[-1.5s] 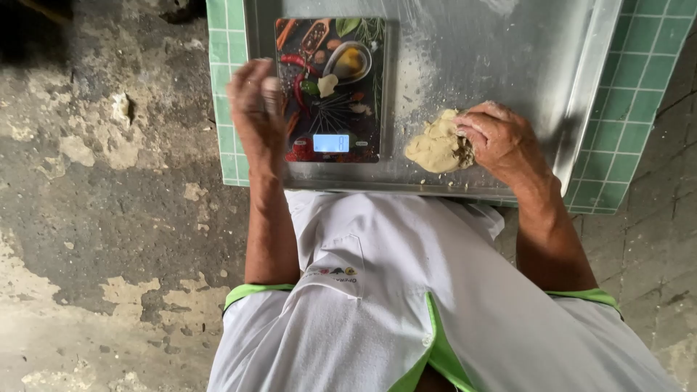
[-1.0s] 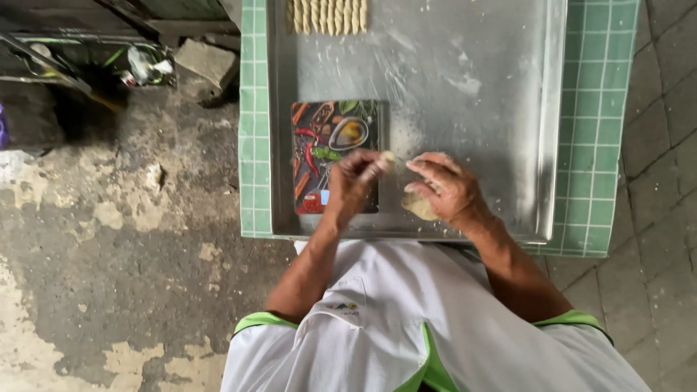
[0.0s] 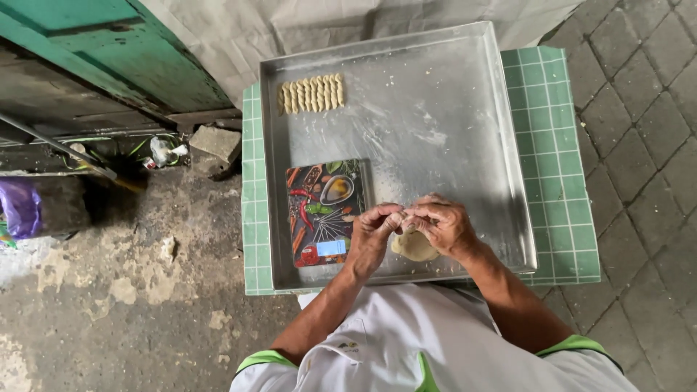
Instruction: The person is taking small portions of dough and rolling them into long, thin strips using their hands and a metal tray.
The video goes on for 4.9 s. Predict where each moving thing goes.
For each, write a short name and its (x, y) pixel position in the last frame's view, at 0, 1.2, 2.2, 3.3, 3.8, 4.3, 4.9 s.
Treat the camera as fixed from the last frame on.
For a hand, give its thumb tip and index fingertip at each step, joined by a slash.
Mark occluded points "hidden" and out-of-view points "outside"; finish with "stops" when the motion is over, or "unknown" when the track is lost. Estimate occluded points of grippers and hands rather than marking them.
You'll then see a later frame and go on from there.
small piece of pale dough: (407, 220) (417, 217) (413, 211) (415, 212) (416, 209) (425, 213) (420, 216)
left hand: (402, 215)/(403, 212) (417, 210)/(422, 207) (412, 210)/(411, 212) (410, 208)/(412, 205) (415, 207)/(417, 203) (421, 214)/(426, 204) (414, 210)/(417, 220)
right hand: (406, 217)/(408, 211) (415, 233)/(422, 206) (405, 220)/(412, 201) (422, 210)/(427, 197) (419, 209)/(422, 202) (427, 212)/(433, 202) (413, 225)/(420, 210)

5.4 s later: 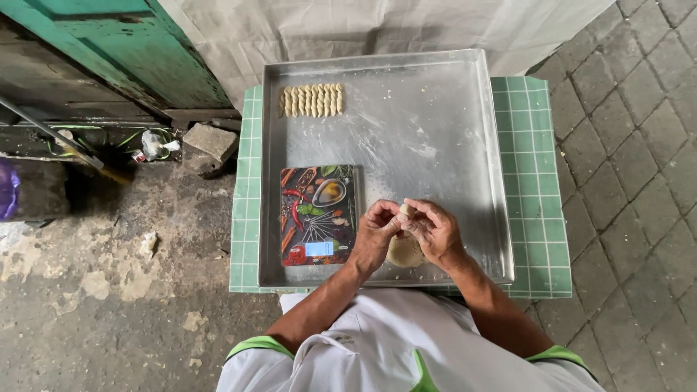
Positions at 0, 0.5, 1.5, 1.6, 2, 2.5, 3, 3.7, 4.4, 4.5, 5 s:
left hand: (407, 215)/(405, 213) (401, 212)/(407, 217) (401, 212)/(405, 219) (403, 216)/(409, 227) (396, 212)/(406, 210) (396, 207)/(399, 198) (405, 205)/(412, 200) (397, 214)/(429, 191) (360, 198)/(393, 154) (363, 212)/(401, 159) (345, 202)/(376, 153)
right hand: (401, 222)/(405, 205) (408, 219)/(418, 201) (410, 222)/(415, 215) (407, 227)/(413, 213) (407, 219)/(411, 212) (414, 204)/(410, 201) (418, 207)/(413, 211) (436, 209)/(454, 166) (399, 273)/(421, 176) (406, 239)/(442, 154) (375, 298)/(369, 193)

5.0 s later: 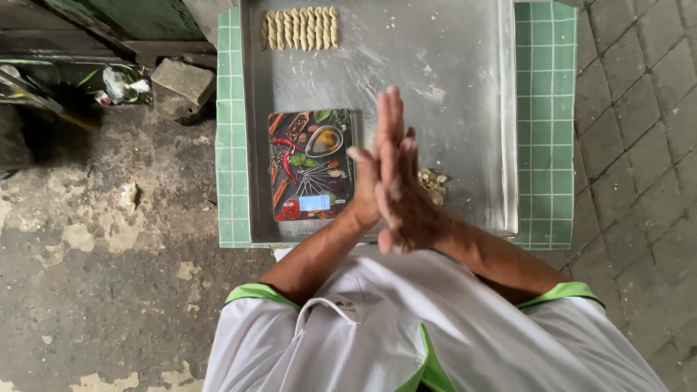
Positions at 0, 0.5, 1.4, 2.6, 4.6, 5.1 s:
small piece of pale dough: hidden hidden hidden hidden (453, 88) (454, 124)
left hand: (347, 150)/(382, 89) (350, 162)/(379, 99) (344, 133)/(369, 72) (363, 136)/(384, 89) (261, 103)/(235, 89) (265, 105)/(236, 91)
right hand: (386, 262)/(382, 141) (387, 238)/(399, 128) (399, 166)/(419, 102) (391, 227)/(399, 127) (443, 45)/(447, 48) (427, 149)/(448, 115)

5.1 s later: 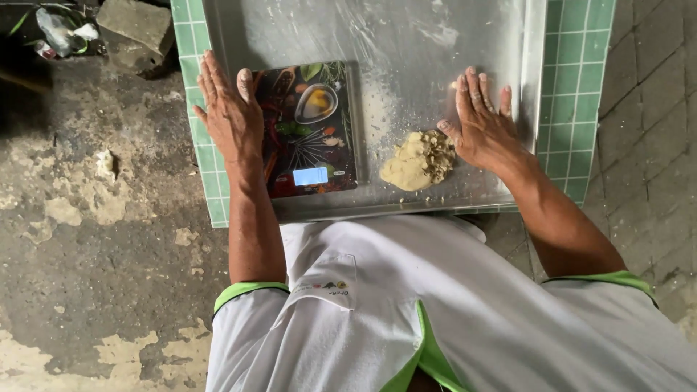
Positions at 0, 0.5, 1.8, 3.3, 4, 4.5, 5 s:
small piece of pale dough: (468, 85) (466, 52) (471, 61) (470, 59) (470, 43) (472, 45) (478, 46)
right hand: (437, 117)/(460, 72) (427, 91)/(456, 41) (427, 103)/(460, 58) (409, 97)/(440, 49) (416, 75)/(452, 27) (432, 72)/(473, 23) (445, 79)/(489, 36)

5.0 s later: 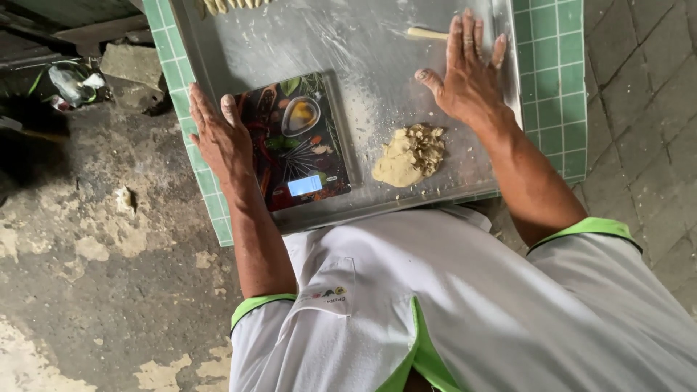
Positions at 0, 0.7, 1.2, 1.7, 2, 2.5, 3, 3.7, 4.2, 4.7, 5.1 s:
small piece of pale dough: (446, 36) (446, 42) (447, 34) (441, 34) (445, 41) (442, 30) (442, 31) (431, 47) (429, 58) (430, 52) (408, 63)
left hand: (229, 98)/(194, 85) (230, 99)/(195, 86) (230, 98)/(194, 85) (228, 98)/(194, 85) (229, 98)/(193, 86) (230, 99)/(194, 86) (230, 99)/(194, 85) (231, 99)/(195, 85) (229, 99)/(194, 85) (227, 103)/(210, 81) (378, 86)/(377, 54)
right hand: (418, 72)/(457, 24) (415, 88)/(457, 39) (384, 65)/(416, 13) (411, 61)/(447, 12) (421, 89)/(458, 41) (416, 72)/(455, 17) (417, 73)/(454, 20) (378, 82)/(404, 30) (430, 75)/(433, 49) (432, 54)/(428, 49) (411, 63)/(409, 49)

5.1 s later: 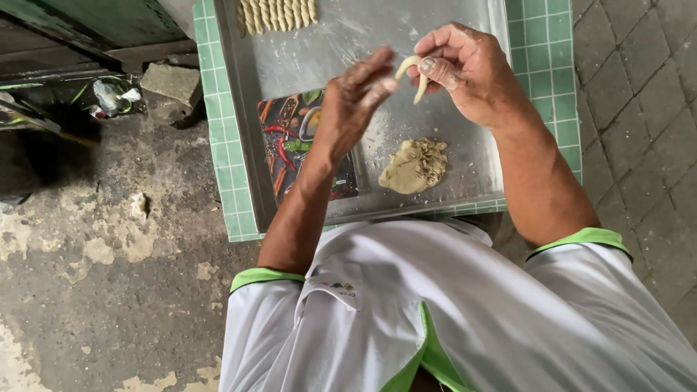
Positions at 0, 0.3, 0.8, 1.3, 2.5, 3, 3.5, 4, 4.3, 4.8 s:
small piece of pale dough: (415, 65) (401, 65) (396, 66) (400, 60) (394, 90) (391, 123) (386, 142) (383, 141) (384, 140) (389, 140)
left hand: (389, 88)/(389, 61) (384, 86)/(392, 72) (381, 97)/(389, 95) (383, 94)/(396, 88) (376, 103)/(386, 102) (382, 127)/(385, 126) (377, 146)/(379, 138) (375, 147)/(377, 136) (383, 143)/(382, 135) (376, 138)/(383, 141)
right hand: (417, 64)/(416, 55) (401, 77)/(399, 53) (398, 74)/(391, 53) (407, 60)/(399, 48) (393, 125)/(396, 87) (394, 132)/(398, 124) (391, 144)/(395, 136) (388, 140)/(391, 135) (388, 140)/(389, 131) (398, 150)/(395, 145)

